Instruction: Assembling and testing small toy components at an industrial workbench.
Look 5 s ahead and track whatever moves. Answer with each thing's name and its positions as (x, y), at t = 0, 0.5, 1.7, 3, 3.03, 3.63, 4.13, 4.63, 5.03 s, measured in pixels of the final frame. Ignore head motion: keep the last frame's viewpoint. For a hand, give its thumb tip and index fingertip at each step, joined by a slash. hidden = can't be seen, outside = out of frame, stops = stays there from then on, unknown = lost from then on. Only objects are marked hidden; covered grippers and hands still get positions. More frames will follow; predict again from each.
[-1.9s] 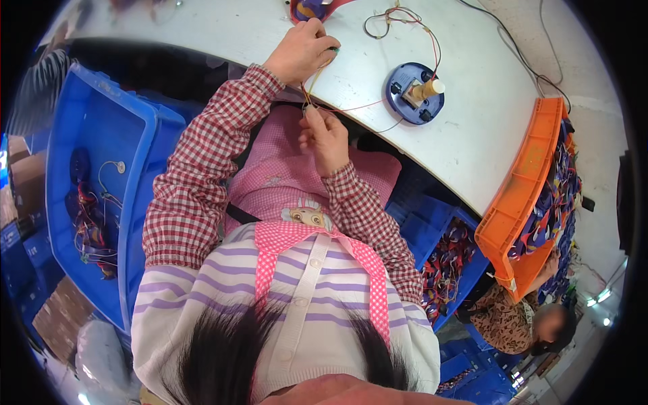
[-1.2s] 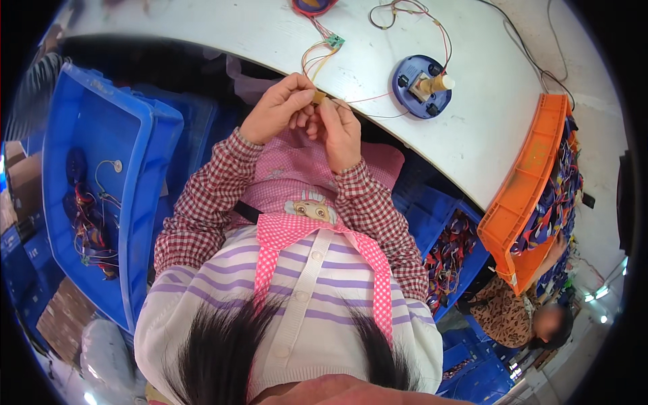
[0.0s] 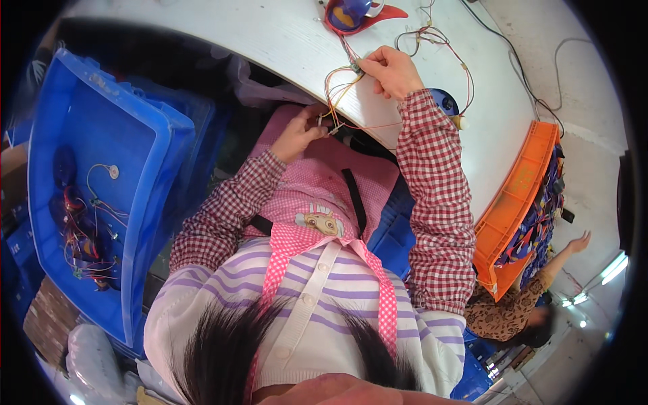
round blue toy base: (443, 103) (443, 103) (443, 103) (443, 103) (443, 103) (443, 103) (443, 103) (435, 114) (442, 118)
wired test probe with white cap: (459, 122) (459, 122) (459, 122) (459, 122) (459, 122) (459, 122) (459, 122) (456, 124) (485, 120)
wire harness with small circuit boards: (340, 96) (338, 96) (358, 96) (365, 97) (364, 95) (364, 88) (395, 84) (369, 88) (369, 88)
left hand: (322, 127)/(322, 105) (306, 132)/(315, 116) (334, 120)/(340, 121) (354, 120)/(352, 125) (355, 119)/(353, 125) (359, 116)/(355, 123) (373, 104)/(371, 91) (420, 135)/(429, 80) (411, 117)/(412, 58)
right hand: (361, 65)/(367, 68) (365, 58)/(370, 63) (352, 130)/(349, 118) (369, 136)/(372, 130) (369, 135)/(372, 129) (370, 131)/(373, 124) (397, 139)/(415, 127) (430, 110)/(443, 103) (477, 106)/(480, 107)

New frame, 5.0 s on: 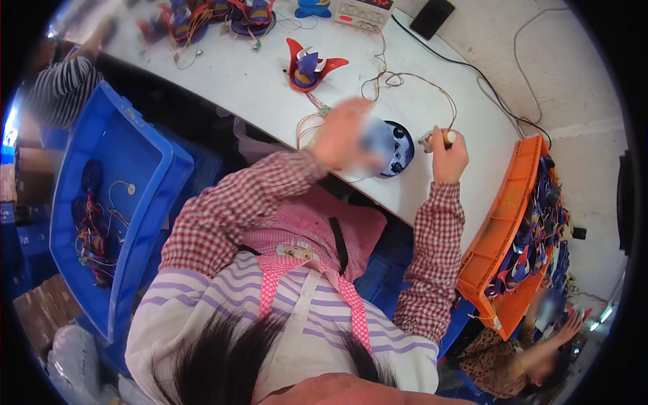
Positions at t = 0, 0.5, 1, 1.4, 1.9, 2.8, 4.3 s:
purple toy shell with red wings: (307, 68) (310, 65) (370, 118) (393, 139) outside hidden hidden
round blue toy base: (391, 149) (391, 149) (387, 159) (387, 158) outside hidden hidden
wire harness with small circuit boards: (309, 124) (309, 124) (340, 166) (352, 188) (248, 24) hidden hidden
left hand: (374, 156)/(363, 102) (318, 87)/(293, 61) (367, 143)/(368, 111) (378, 154)/(377, 120) outside outside (98, 267)/(90, 261)
right hand: (436, 132)/(441, 133) (338, 118)/(349, 101) (404, 143)/(409, 137) (405, 144)/(416, 135) (348, 121)/(360, 101) (358, 133)/(361, 127) (75, 253)/(73, 250)

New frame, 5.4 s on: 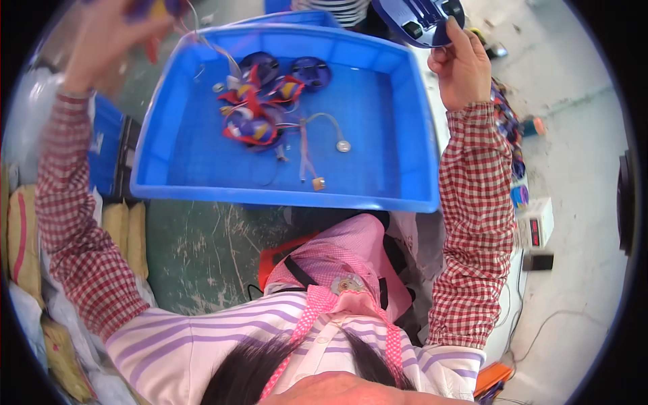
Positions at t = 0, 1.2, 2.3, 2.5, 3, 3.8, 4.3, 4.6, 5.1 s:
wired test probe with white cap: (485, 329) (485, 329) (477, 328) (480, 326) (473, 317) (476, 312) (475, 308) (482, 309) (482, 309)
purple toy shell with red wings: (152, 10) (478, 237) (486, 230) stops
round blue toy base: (420, 18) (461, 310) (464, 307) (460, 307) (462, 308) (464, 305) (464, 302) (476, 306) (476, 306)
wire harness with small circuit boards: (215, 51) (445, 242) (457, 242) (457, 242) (457, 242) (457, 242) (457, 242) (457, 242) (447, 248)
left hand: (162, 24)/outside (478, 227)/(488, 239) (475, 290)/(476, 278) (465, 290)/(465, 283) (465, 292)/(467, 288) (466, 287)/(469, 284) (469, 286)/(471, 282) (482, 267)/(482, 262) (430, 273)/(429, 278)
right hand: (452, 24)/(446, 31) (463, 326)/(460, 324) (476, 324)/(479, 329) (479, 323)/(480, 324) (468, 313)/(475, 315) (467, 310)/(477, 310) (465, 306)/(472, 306) (466, 306)/(474, 306) (430, 284)/(441, 275)

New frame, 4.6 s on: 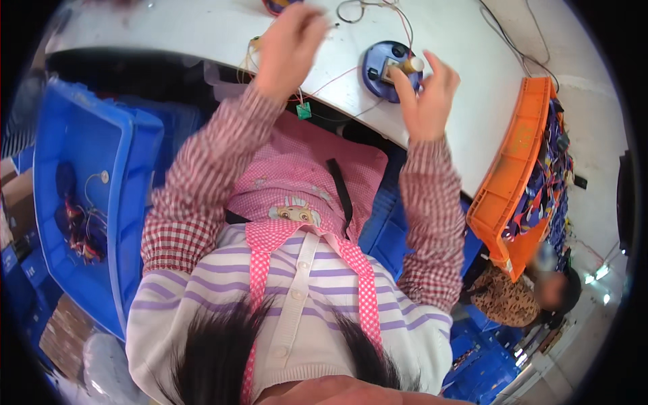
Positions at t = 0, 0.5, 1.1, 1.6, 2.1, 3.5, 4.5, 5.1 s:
wire harness with small circuit boards: (253, 56) (284, 66) (287, 67) (288, 65) (289, 54) (282, 50) (268, 62) (266, 62)
left hand: (327, 34)/(325, 26) (298, 110)/(309, 109) (253, 65)/(243, 46) (273, 42)/(262, 31) (268, 33)/(264, 27) (235, 73)/(224, 54) (278, 99)/(283, 101) (278, 99)/(278, 104)
right hand: (384, 80)/(394, 70) (311, 118)/(303, 102) (319, 108)/(322, 101) (316, 99)/(321, 94) (327, 61)/(324, 62) (333, 61)/(328, 60) (290, 98)/(292, 88) (292, 106)/(289, 95)

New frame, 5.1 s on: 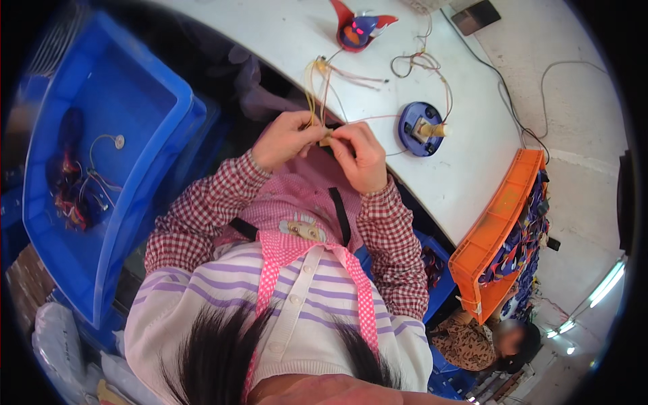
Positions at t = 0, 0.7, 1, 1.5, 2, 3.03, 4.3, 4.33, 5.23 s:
wired test probe with white cap: (429, 130) (429, 130) (429, 130) (429, 130) (429, 130) (464, 133) (458, 135) stops
purple toy shell with red wings: (357, 30) (357, 30) (357, 30) (357, 30) (357, 30) (357, 30) outside outside (409, 117)
round blue toy base: (420, 130) (420, 130) (420, 130) (420, 130) (420, 130) (420, 130) (420, 130) (420, 130) (399, 135)
wire harness with small circuit boards: (322, 93) (317, 90) (316, 86) (317, 83) (338, 55) (320, 71) (334, 46) (331, 45) (368, 136)
left hand: (324, 131)/(321, 136) (323, 131)/(321, 136) (323, 128)/(321, 134) (325, 127)/(324, 131) (357, 88)/(349, 92) (404, 129)/(411, 74) (366, 1)/outside (367, 1)/outside (402, 127)/(395, 101)

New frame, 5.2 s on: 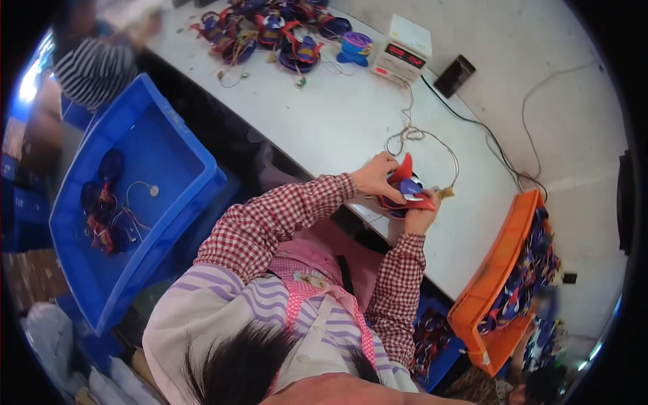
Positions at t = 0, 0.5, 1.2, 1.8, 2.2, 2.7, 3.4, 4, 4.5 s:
purple toy shell with red wings: (407, 188) (301, 27) hidden hidden hidden hidden hidden hidden hidden
purple toy shell with red wings: hidden hidden hidden hidden hidden hidden (121, 244) (126, 236) (132, 232)
left hand: (401, 198)/(395, 176) (324, 8)/(325, 5) (264, 15)/(248, 1) (332, 47)/(338, 42) (312, 42)/(318, 34) (140, 62)/(150, 40) (81, 228)/(81, 228) (108, 260)/(111, 261) (117, 258)/(121, 258)
right hand: (415, 195)/(423, 189) (514, 142)/(479, 91) (542, 154)/(519, 126) (533, 158)/(511, 138) (545, 171)/(526, 156) (531, 137)/(512, 150) (146, 204)/(148, 199) (122, 246)/(104, 231) (127, 252)/(113, 223)

